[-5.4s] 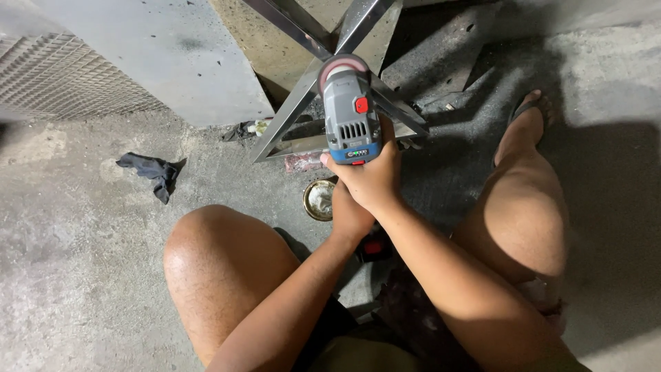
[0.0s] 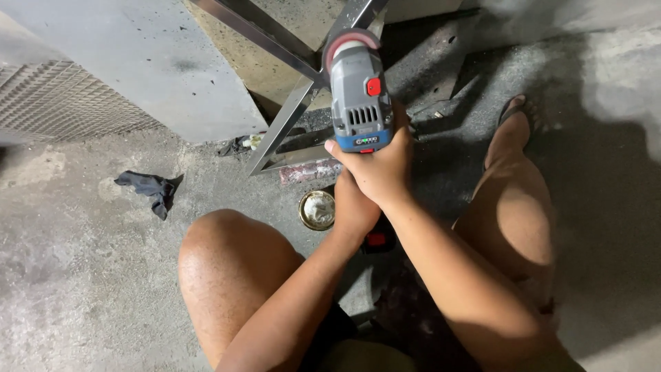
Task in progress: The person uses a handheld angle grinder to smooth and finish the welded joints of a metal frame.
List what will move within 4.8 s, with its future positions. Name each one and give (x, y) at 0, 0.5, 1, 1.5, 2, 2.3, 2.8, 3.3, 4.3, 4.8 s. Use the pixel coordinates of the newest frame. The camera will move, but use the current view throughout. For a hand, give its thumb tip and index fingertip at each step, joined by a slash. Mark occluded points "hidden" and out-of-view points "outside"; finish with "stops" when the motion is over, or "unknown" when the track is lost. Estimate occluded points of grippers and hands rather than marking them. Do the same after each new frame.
gray and blue cordless angle grinder: (364, 131) (378, 121) (372, 123) (362, 132) (375, 125) (371, 130) (374, 123) (378, 114) (377, 128) (376, 119)
right hand: (322, 145)/(370, 100) (331, 130)/(385, 93) (324, 128)/(379, 96) (318, 139)/(373, 105) (328, 128)/(379, 98) (325, 132)/(378, 102) (323, 125)/(379, 92) (329, 118)/(379, 85) (328, 128)/(383, 99) (337, 128)/(378, 93)

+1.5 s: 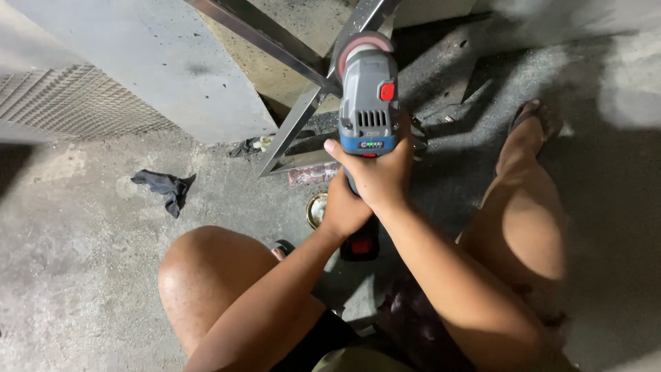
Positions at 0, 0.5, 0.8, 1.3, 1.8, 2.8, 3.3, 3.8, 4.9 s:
gray and blue cordless angle grinder: (367, 136) (380, 130) (375, 135) (378, 128) (382, 119) (381, 133) (380, 124) (373, 133) (378, 122)
left hand: (393, 189)/(373, 166) (396, 186)/(376, 166) (393, 187)/(374, 172) (398, 179)/(377, 163) (400, 173)/(377, 157) (401, 186)/(380, 171) (401, 180)/(380, 165) (400, 186)/(379, 169) (402, 178)/(382, 161)
right hand: (322, 143)/(378, 110) (331, 133)/(383, 103) (328, 137)/(382, 107) (326, 130)/(384, 97) (332, 123)/(382, 90) (331, 133)/(388, 104) (340, 132)/(382, 98) (333, 143)/(379, 106) (332, 128)/(381, 96)

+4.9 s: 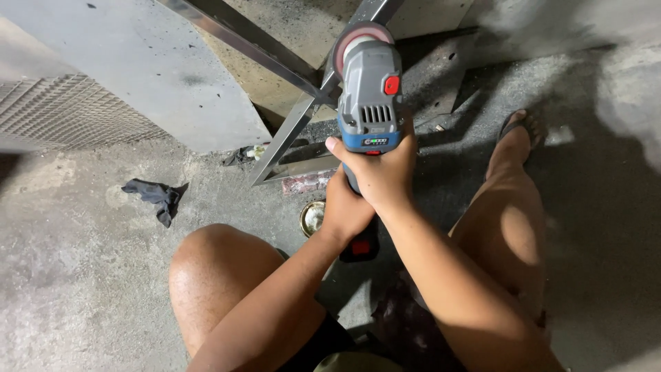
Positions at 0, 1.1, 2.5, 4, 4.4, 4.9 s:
gray and blue cordless angle grinder: (369, 133) (355, 145) (360, 135) (354, 143) (361, 129) (362, 127)
left hand: (394, 189)/(374, 171) (375, 202)/(359, 186) (379, 190)/(361, 174) (378, 190)/(359, 175) (381, 182)/(360, 166) (382, 181)/(361, 163)
right hand: (323, 141)/(371, 108) (368, 134)/(370, 116) (366, 112)/(372, 101) (368, 127)/(363, 111) (379, 117)/(384, 106) (381, 114)/(385, 107)

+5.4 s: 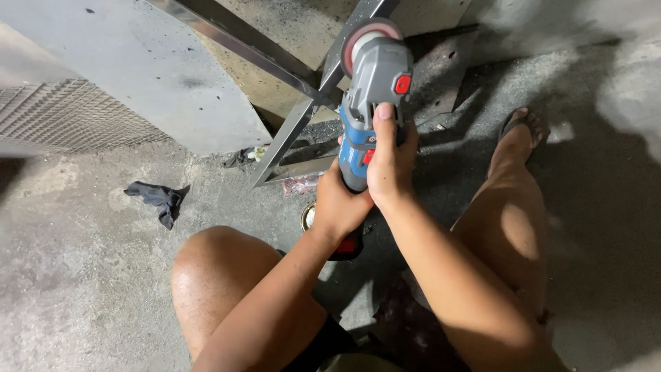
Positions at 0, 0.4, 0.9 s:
right hand: (382, 112)/(375, 99) (393, 103)/(386, 89) (386, 105)/(385, 85)

